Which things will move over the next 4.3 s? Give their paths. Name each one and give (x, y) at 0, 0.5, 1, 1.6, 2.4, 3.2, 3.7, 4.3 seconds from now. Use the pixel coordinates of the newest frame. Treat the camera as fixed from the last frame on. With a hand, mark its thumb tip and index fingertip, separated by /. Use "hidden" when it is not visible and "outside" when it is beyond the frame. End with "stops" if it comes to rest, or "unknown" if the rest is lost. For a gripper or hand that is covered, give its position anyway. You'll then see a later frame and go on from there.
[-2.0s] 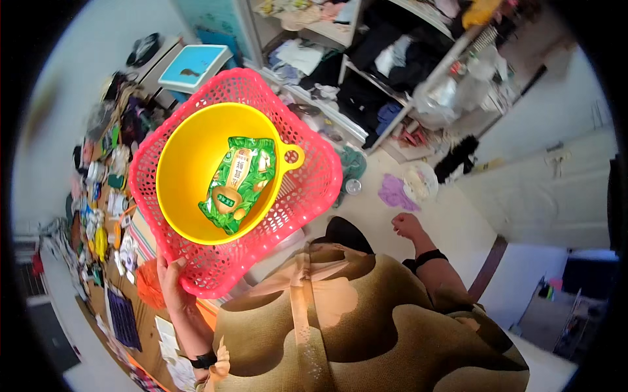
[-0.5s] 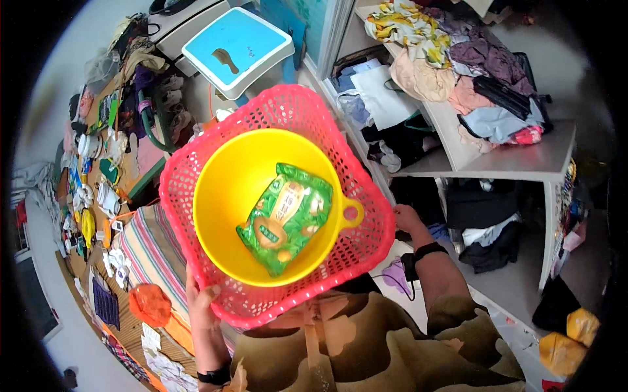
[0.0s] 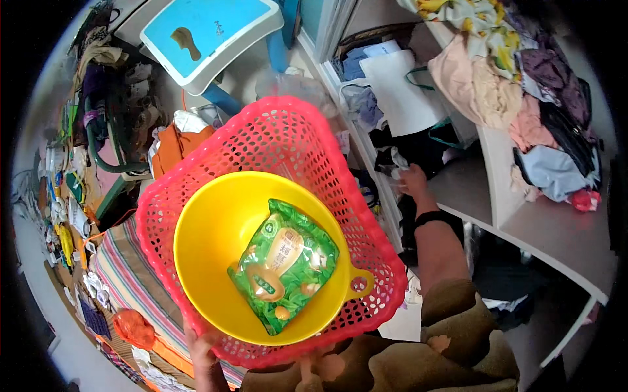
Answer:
pink basket with yellow bowl and green packet: (267, 240) (273, 173) (245, 205) (255, 209) (239, 212) (201, 230) (177, 243) (167, 248)
white cloth tote bag: (404, 92) (401, 89) (420, 76) (381, 88) (418, 180) (431, 227) (441, 217) (451, 218)
left hand: (215, 336)/(197, 296) (218, 271)/(197, 236) (201, 302)/(183, 269) (211, 303)/(191, 269) (194, 324)/(174, 285) (170, 349)/(153, 310) (161, 366)/(141, 329) (159, 373)/(137, 336)
right hand: (400, 170)/(411, 165) (406, 116)/(405, 117) (452, 98)/(457, 96) (408, 112)/(406, 107) (446, 206)/(447, 198) (475, 240)/(474, 236) (492, 238)/(493, 234) (501, 231)/(496, 218)

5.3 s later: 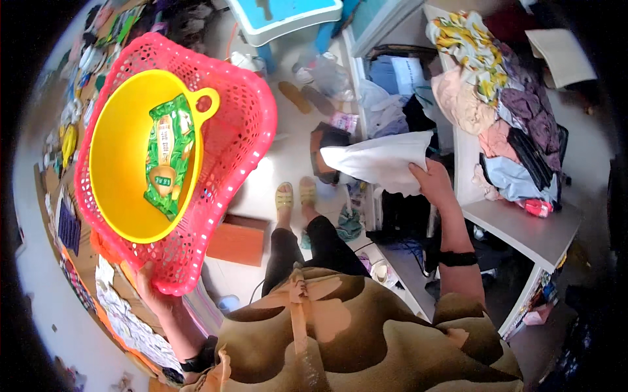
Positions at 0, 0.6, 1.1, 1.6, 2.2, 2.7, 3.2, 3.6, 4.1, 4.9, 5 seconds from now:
pink basket with yellow bowl and green packet: (169, 159) (128, 239) (135, 324) (140, 343) (148, 352) (160, 361) (172, 363) (173, 366) (172, 356) (164, 281) (164, 275)
white cloth tote bag: (385, 161) (332, 169) (260, 276) (230, 261) (229, 288) (240, 287) (239, 288) (213, 287) (251, 284) (288, 271) (299, 257)
left hand: (148, 266)/(138, 238) (150, 329)/(135, 304) (170, 377)/(153, 360) (183, 387)/(173, 377) (188, 390)/(174, 379) outside/(181, 386) outside/(193, 387) outside/(194, 390) outside/(196, 385) (177, 357)/(162, 337) (177, 352)/(162, 328)
right hand: (410, 167)/(411, 164) (375, 185)/(377, 169) (286, 260)/(283, 250) (246, 258)/(246, 254) (234, 276)/(225, 274) (249, 284)/(247, 269) (236, 282)/(235, 275) (226, 286)/(225, 279) (251, 277)/(253, 269) (299, 269)/(297, 259) (309, 257)/(312, 251)

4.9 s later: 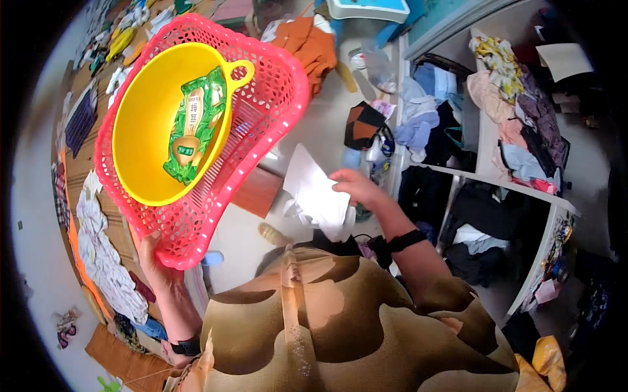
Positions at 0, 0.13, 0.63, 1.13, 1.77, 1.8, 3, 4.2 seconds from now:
pink basket with yellow bowl and green packet: (194, 132) (204, 117) (238, 76) (281, 69) (304, 77) (303, 79) (288, 93) (303, 99)
white cloth tote bag: (316, 192) (329, 183) (355, 164) (336, 166) hidden hidden hidden hidden
lavender-blue garment: (417, 130) (417, 130) (417, 130) (417, 130) (414, 126) (412, 125) (384, 112) hidden
left hand: (152, 236)/(145, 210) (160, 215)/(156, 188) (173, 162)/(169, 134) (219, 120)/(210, 95) (260, 80)/(254, 69) (261, 81)/(254, 71) (241, 94)/(235, 87) (265, 91)/(253, 87)
right hand: (331, 188)/(326, 184) (342, 181)/(342, 182) (367, 179)/(359, 173) (348, 140)/(345, 140) (410, 138)/(425, 137) (410, 134)/(426, 134) (389, 128)/(395, 126) (409, 120)/(413, 116)

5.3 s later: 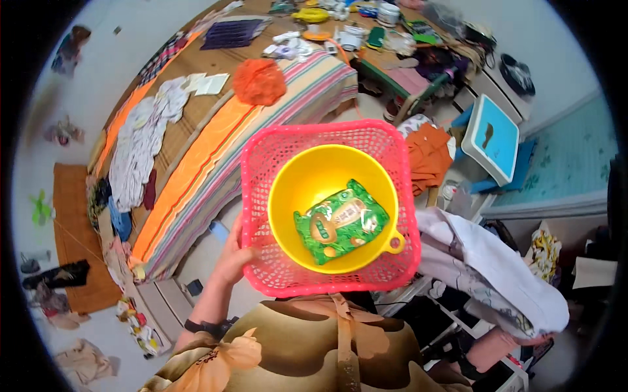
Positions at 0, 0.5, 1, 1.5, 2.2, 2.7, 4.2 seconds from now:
pink basket with yellow bowl and green packet: (331, 209) (221, 208) (200, 178) (203, 136) stops
white and pale blue T-shirt: (491, 269) (412, 243) (277, 212) (227, 163) (210, 168) (245, 188) (258, 170)
left hand: (263, 252)/(258, 208) (201, 265)/(192, 238) (196, 228)/(190, 211) (200, 167)/(198, 163) (233, 189)/(241, 173) (225, 186)/(225, 185) (221, 146)/(238, 143)
right hand: (546, 306)/(554, 289) (513, 258)/(507, 225) (342, 221)/(352, 226) (240, 185)/(256, 197) (227, 174)/(227, 181) (304, 199)/(305, 190) (295, 140)/(294, 132)

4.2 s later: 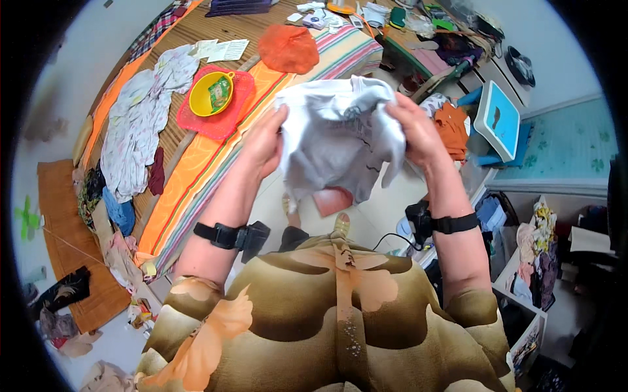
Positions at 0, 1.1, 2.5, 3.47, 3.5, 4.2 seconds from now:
white and pale blue T-shirt: (339, 135) (306, 173) (304, 105) (335, 156) (336, 158) (334, 172)
left hand: (286, 106)/(300, 105) (286, 191)/(294, 175) (248, 139)/(246, 129) (294, 200)/(296, 186) (298, 205)/(300, 191) (301, 200)/(302, 192)
right hand: (385, 109)/(374, 100) (321, 177)/(318, 175) (353, 64)/(347, 66) (392, 145)/(392, 145) (391, 154)/(391, 153) (377, 167)/(378, 165)

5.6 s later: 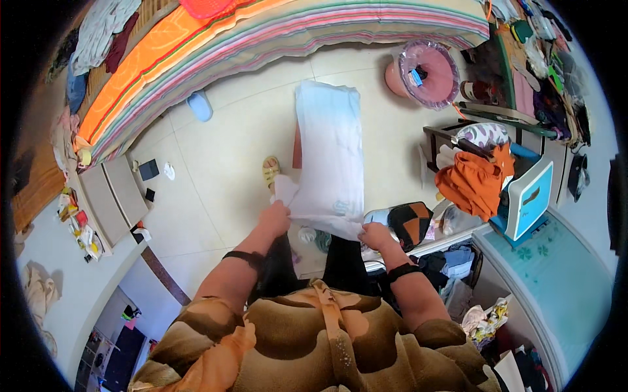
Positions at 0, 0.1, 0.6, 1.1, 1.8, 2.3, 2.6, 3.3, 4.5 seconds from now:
white and pale blue T-shirt: (328, 162) (327, 162) (326, 125) (326, 125) (326, 125) (326, 125) (326, 125) (326, 125) hidden
left hand: (286, 218)/(286, 217) (287, 218)/(286, 217) (286, 144)/(279, 128) (266, 210)/(254, 206) (224, 128)/(221, 131) (270, 144)/(277, 149) (232, 93)/(223, 87) (228, 179)/(230, 186) (237, 142)/(240, 142)
right hand: (358, 236)/(364, 233) (358, 236)/(364, 234) (368, 144)/(375, 136) (390, 200)/(393, 196) (349, 155)/(351, 163) (387, 85)/(389, 87) (421, 182)/(421, 181) (423, 185)/(424, 187) (387, 146)/(389, 149)

